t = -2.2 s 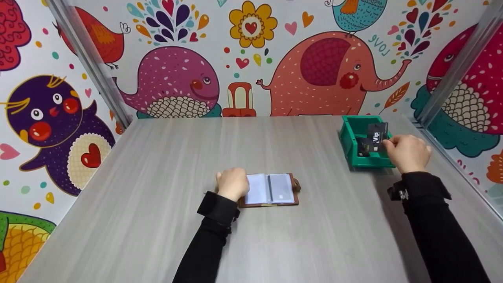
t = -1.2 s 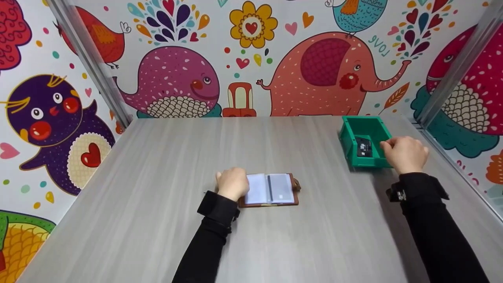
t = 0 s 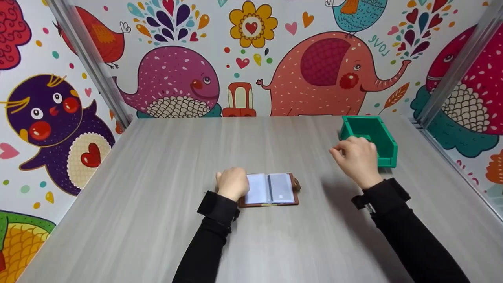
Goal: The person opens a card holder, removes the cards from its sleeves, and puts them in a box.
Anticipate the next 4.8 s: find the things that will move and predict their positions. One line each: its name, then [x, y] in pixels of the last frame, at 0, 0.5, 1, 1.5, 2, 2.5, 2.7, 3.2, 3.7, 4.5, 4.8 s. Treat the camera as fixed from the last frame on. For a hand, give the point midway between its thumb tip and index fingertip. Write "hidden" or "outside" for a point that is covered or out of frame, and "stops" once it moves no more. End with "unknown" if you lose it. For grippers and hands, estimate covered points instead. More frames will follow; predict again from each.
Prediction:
right hand: [332, 154] [316, 163] [301, 174] [291, 182] [288, 184] [287, 187] [288, 188] [287, 188] [287, 192] [281, 193] [279, 193]

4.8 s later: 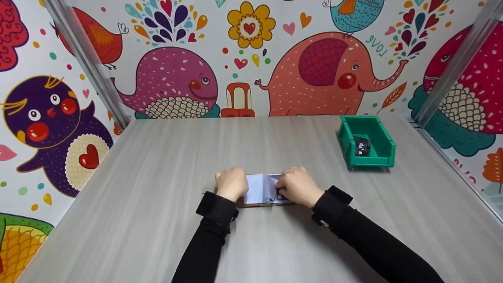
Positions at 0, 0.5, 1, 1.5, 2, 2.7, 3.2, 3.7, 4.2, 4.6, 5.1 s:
left hand: [242, 188] [247, 186] [266, 189] [267, 194] [271, 200] [272, 202] [268, 199] [265, 195] [263, 195] [263, 194] [256, 193]

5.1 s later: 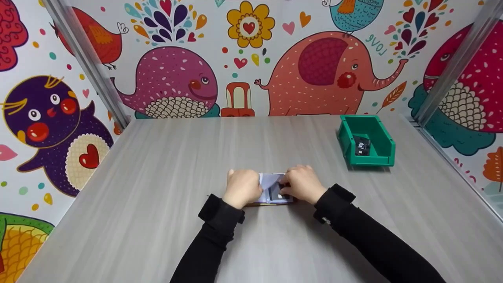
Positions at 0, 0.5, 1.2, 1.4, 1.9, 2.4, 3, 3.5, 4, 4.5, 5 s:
left hand: [256, 192] [248, 192] [245, 190] [244, 190] [242, 192] stops

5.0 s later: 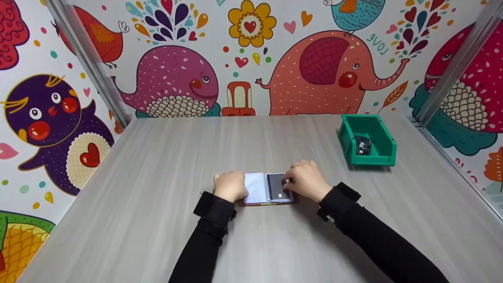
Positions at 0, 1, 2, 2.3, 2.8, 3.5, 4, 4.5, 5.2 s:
left hand: [243, 194] [243, 194] [243, 194] [247, 192] [255, 188] [262, 192] [263, 196] [265, 196] [268, 196]

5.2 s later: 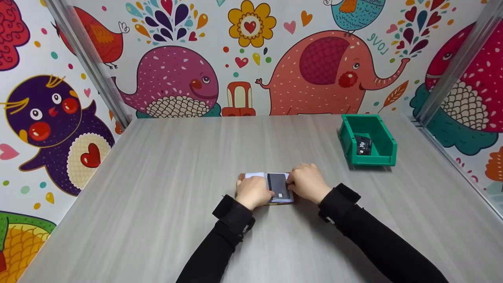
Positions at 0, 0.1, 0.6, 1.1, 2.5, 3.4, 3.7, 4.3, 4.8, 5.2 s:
black chip card: [278, 186] [278, 186] [278, 186] [277, 186] [264, 184] [260, 174] [261, 170] [264, 164] [269, 162] [273, 162]
left hand: [268, 196] [268, 195] [268, 196] [266, 197] [251, 192] [244, 184] [245, 182] [248, 179] [253, 178] [260, 178]
right hand: [288, 189] [288, 189] [289, 190] [288, 190] [289, 190] [288, 190] [288, 190] [287, 187] [293, 175] [291, 176]

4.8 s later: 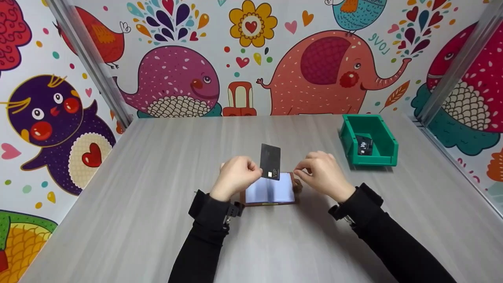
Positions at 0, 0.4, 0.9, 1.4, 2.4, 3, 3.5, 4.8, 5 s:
black chip card: [270, 162] [274, 162] [277, 163] [279, 163] [279, 163] [281, 164] [282, 163] [331, 145] [339, 143]
left hand: [254, 178] [261, 178] [264, 179] [267, 180] [270, 181] [271, 181] [272, 182] [246, 182] [245, 184]
right hand: [294, 175] [291, 176] [288, 181] [288, 182] [291, 180] [292, 179] [294, 179] [342, 160] [350, 158]

